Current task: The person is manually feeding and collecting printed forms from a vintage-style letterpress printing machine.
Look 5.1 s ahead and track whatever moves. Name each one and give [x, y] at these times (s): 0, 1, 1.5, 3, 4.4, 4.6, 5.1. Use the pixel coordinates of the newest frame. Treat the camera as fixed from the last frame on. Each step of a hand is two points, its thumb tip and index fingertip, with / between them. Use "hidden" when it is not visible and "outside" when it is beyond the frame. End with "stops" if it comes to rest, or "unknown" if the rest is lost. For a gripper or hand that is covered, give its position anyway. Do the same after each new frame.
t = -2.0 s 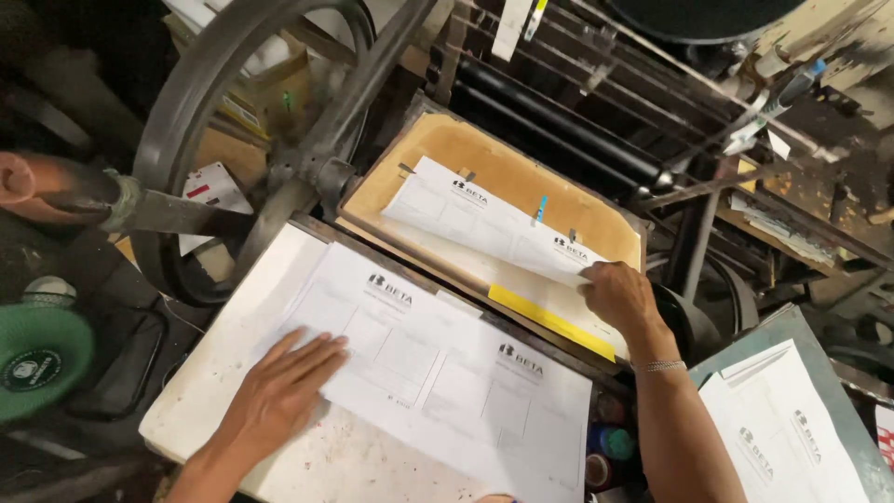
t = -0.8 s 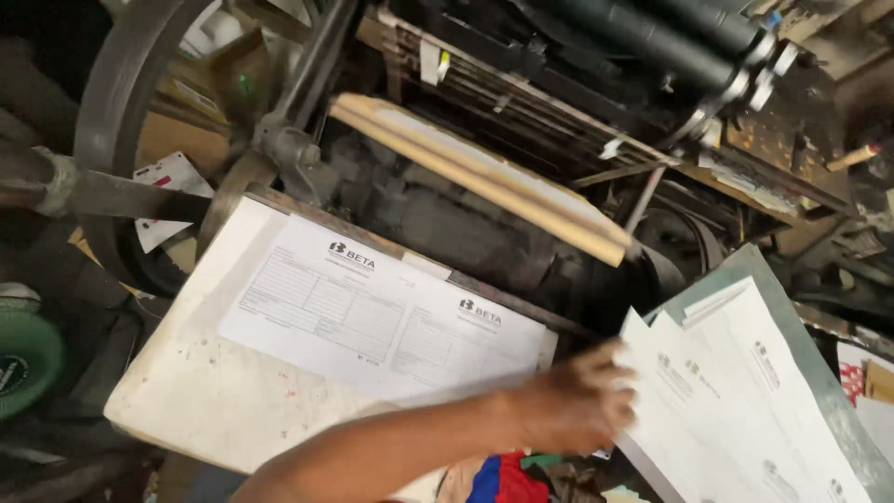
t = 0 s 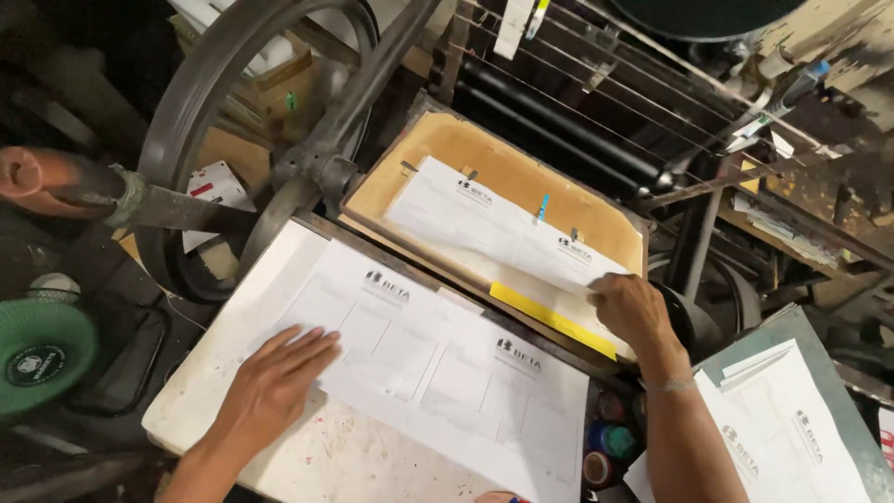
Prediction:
white printed form: [433, 370] [409, 371] [409, 371] hidden hidden hidden hidden
white printed form: [761, 454] [762, 498] hidden hidden [415, 367] [424, 367] [424, 367]
white printed form: hidden hidden hidden outside [524, 221] [524, 225] [524, 234]
white printed form: hidden hidden hidden hidden [754, 487] outside outside
left hand: [314, 369]/[338, 341] [497, 462]/[514, 415] [505, 317]/[510, 303] outside/[621, 459] [302, 409]/[299, 319] [307, 413]/[302, 334] [567, 496]/[601, 447]
right hand: [595, 299]/[591, 292] outside unknown

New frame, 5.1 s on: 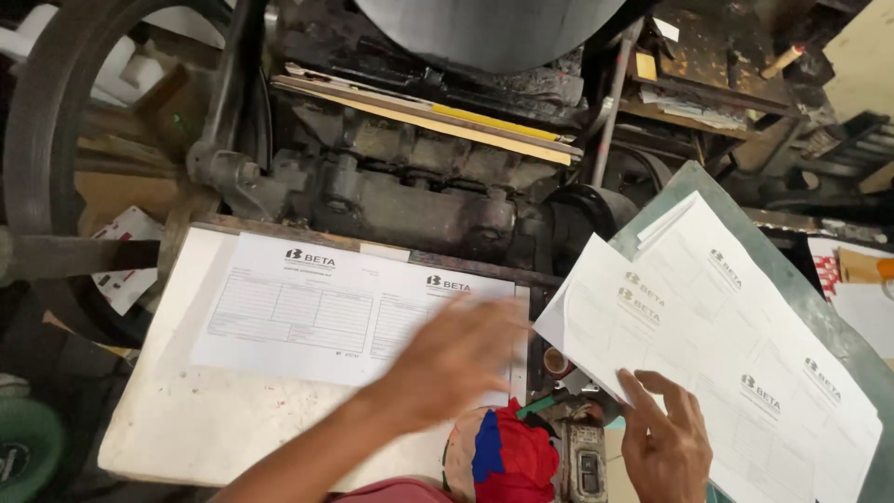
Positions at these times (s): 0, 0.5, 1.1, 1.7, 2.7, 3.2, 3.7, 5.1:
white printed form: [414, 164] [416, 173] [362, 311] [348, 304] [348, 304] hidden hidden hidden
white printed form: [677, 356] [530, 252] [418, 174] hidden [377, 210] [362, 321] [358, 323] hidden
white printed form: hidden hidden [671, 317] [661, 339] [498, 194] [419, 191] hidden [335, 292]
white printed form: hidden hidden hidden hidden [689, 240] [689, 240] [747, 343] [401, 170]
left hand: [501, 376]/[515, 323] [441, 251]/[443, 213] [267, 363]/[272, 328] [262, 366]/[222, 302] [318, 227]/[328, 197] [267, 377]/[237, 309] [253, 380]/[212, 320] [245, 347]/[267, 312]

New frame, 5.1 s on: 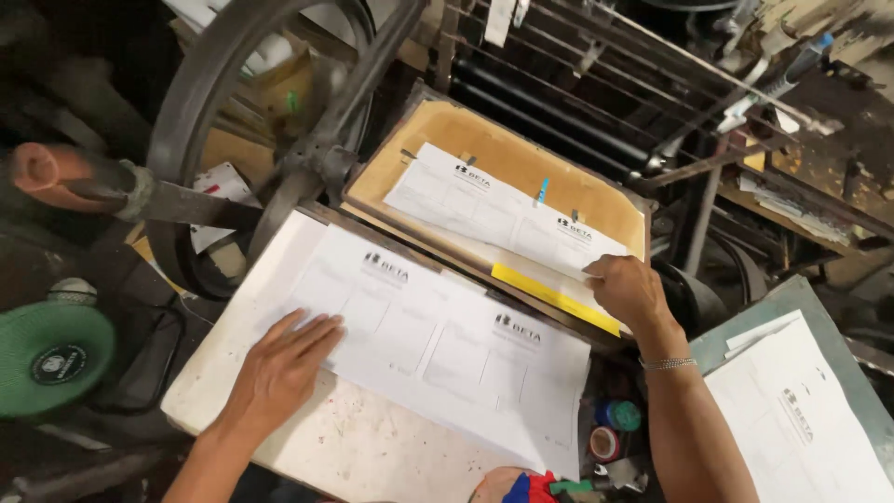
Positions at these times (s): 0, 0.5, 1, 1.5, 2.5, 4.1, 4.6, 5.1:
white printed form: [503, 221] [507, 218] [512, 214] [518, 209] [442, 346] hidden hidden hidden
white printed form: [796, 419] [815, 459] [734, 448] hidden hidden [416, 369] stops
left hand: [311, 353]/[342, 326] [321, 363]/[296, 303] [523, 420]/[545, 379] [479, 245]/[498, 209] [336, 381]/[317, 315] unknown
right hand: [591, 285]/[588, 275] [673, 450]/[736, 428] [686, 492]/[684, 468] unknown

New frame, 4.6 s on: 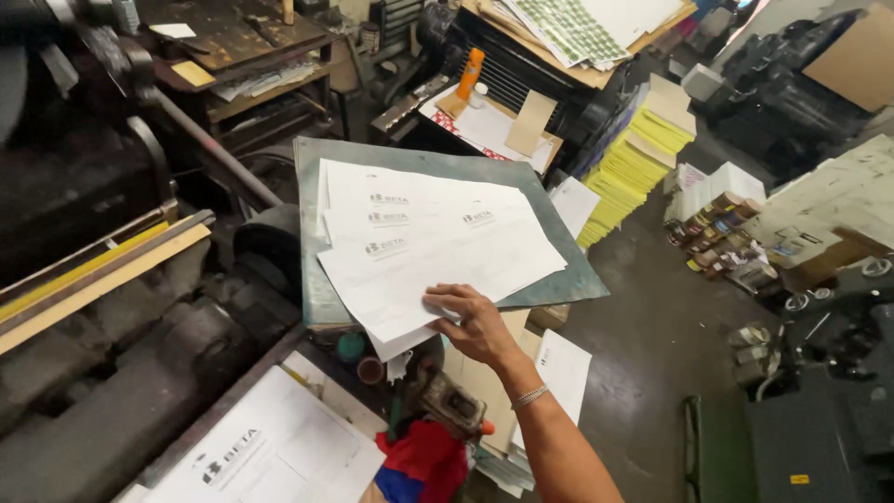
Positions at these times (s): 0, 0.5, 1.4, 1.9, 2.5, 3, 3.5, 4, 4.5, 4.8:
white printed form: [440, 272] [402, 301] [67, 482] hidden hidden [28, 499] outside outside outside outside
white printed form: hidden hidden outside outside [410, 451] [341, 368] outside hidden hidden hidden
white printed form: hidden hidden hidden hidden hidden hidden outside outside [403, 348] [412, 346]
right hand: [433, 329]/[427, 302] [398, 338]/[384, 327] [218, 380]/[214, 379] [347, 446]/[313, 406] [414, 407]/[391, 408] [468, 336]/[454, 333] [212, 368]/[200, 370] [279, 427]/[246, 404] [442, 337]/[439, 317] [458, 347]/[432, 350]

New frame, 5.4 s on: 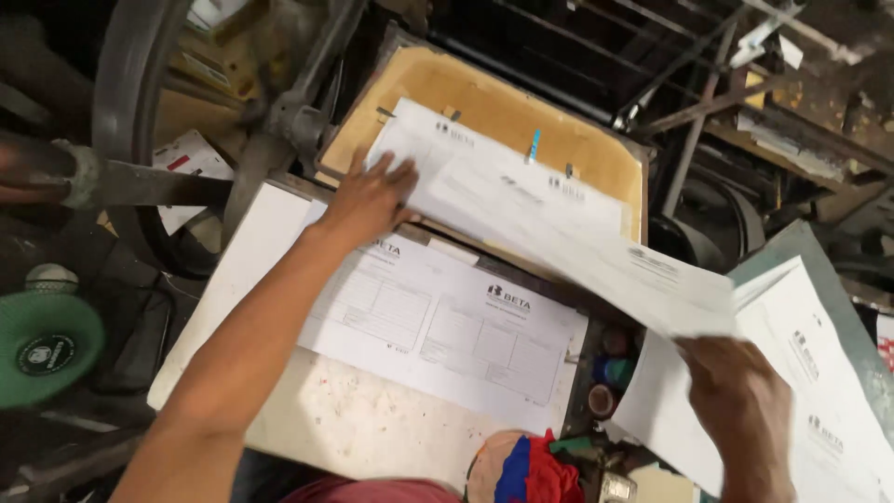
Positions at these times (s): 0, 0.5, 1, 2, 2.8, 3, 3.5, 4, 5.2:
white printed form: [454, 175] [420, 313] [430, 314] [430, 314] hidden hidden hidden hidden hidden
white printed form: [594, 245] [493, 159] [478, 171] [454, 191] [431, 321] [431, 321] [431, 321] [431, 321] hidden
white printed form: hidden [744, 391] [723, 413] [581, 222] hidden hidden hidden [463, 203] [431, 332]
white printed form: hidden hidden hidden [798, 364] [798, 364] [808, 475] [729, 441] [600, 252] hidden
white printed form: hidden hidden hidden hidden hidden hidden hidden [828, 416] outside
left hand: [405, 223]/[411, 177] [304, 350]/[294, 281] [319, 364]/[299, 275] [380, 203]/[404, 184] [323, 354]/[300, 286] [331, 362]/[300, 282] [628, 458]/[627, 444] [405, 218]/[412, 190] [392, 358]/[376, 282]
right hand: [688, 355]/[683, 347] [580, 254]/[578, 220] [683, 477]/[722, 447] [655, 313]/[646, 303] [687, 367]/[735, 341] [688, 467]/[738, 450] [667, 473]/[660, 463] [675, 359]/[671, 348] [709, 467]/[736, 452]

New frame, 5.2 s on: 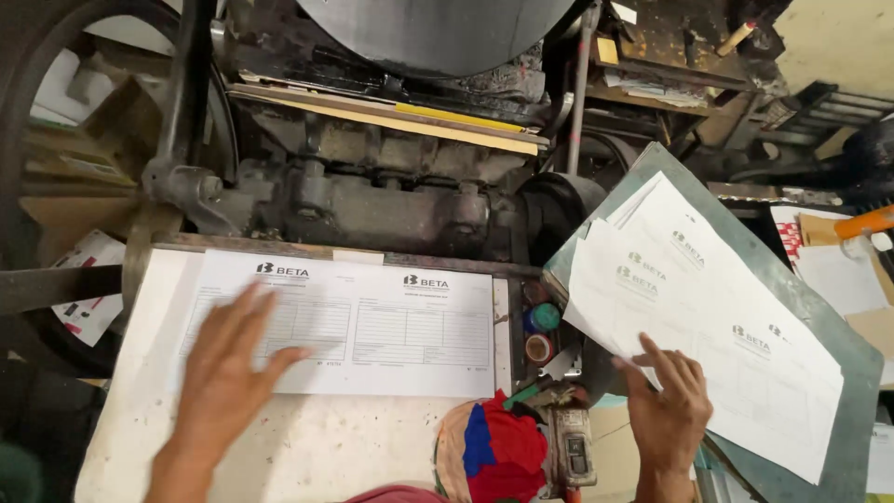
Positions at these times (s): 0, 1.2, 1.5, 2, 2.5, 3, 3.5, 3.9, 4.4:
white printed form: hidden [320, 331] [299, 335] [299, 319] [299, 319] [299, 319] hidden hidden hidden
white printed form: [698, 342] [377, 182] [366, 143] [366, 143] [366, 143] [363, 250] [299, 307] [337, 319] [337, 319]
white printed form: hidden [632, 288] [632, 288] [654, 336] [634, 295] [444, 203] [377, 150] hidden hidden
white printed form: hidden hidden hidden hidden hidden [617, 293] [617, 293] [647, 327] [600, 330]
left hand: [311, 361]/[273, 297] [221, 389]/[226, 347] [233, 410]/[187, 351] [281, 348]/[241, 291] [500, 278]/[500, 285] [263, 269]/[285, 244] [240, 393]/[193, 327] [250, 393]/[204, 341] [484, 325]/[504, 312]
right hand: [621, 359]/[638, 338] [486, 214]/[481, 208] [470, 272]/[461, 235] [633, 379]/[646, 365] [682, 388]/[674, 379] [543, 240]/[536, 236] [467, 238]/[459, 202] [619, 371]/[631, 342] [601, 388]/[589, 373]

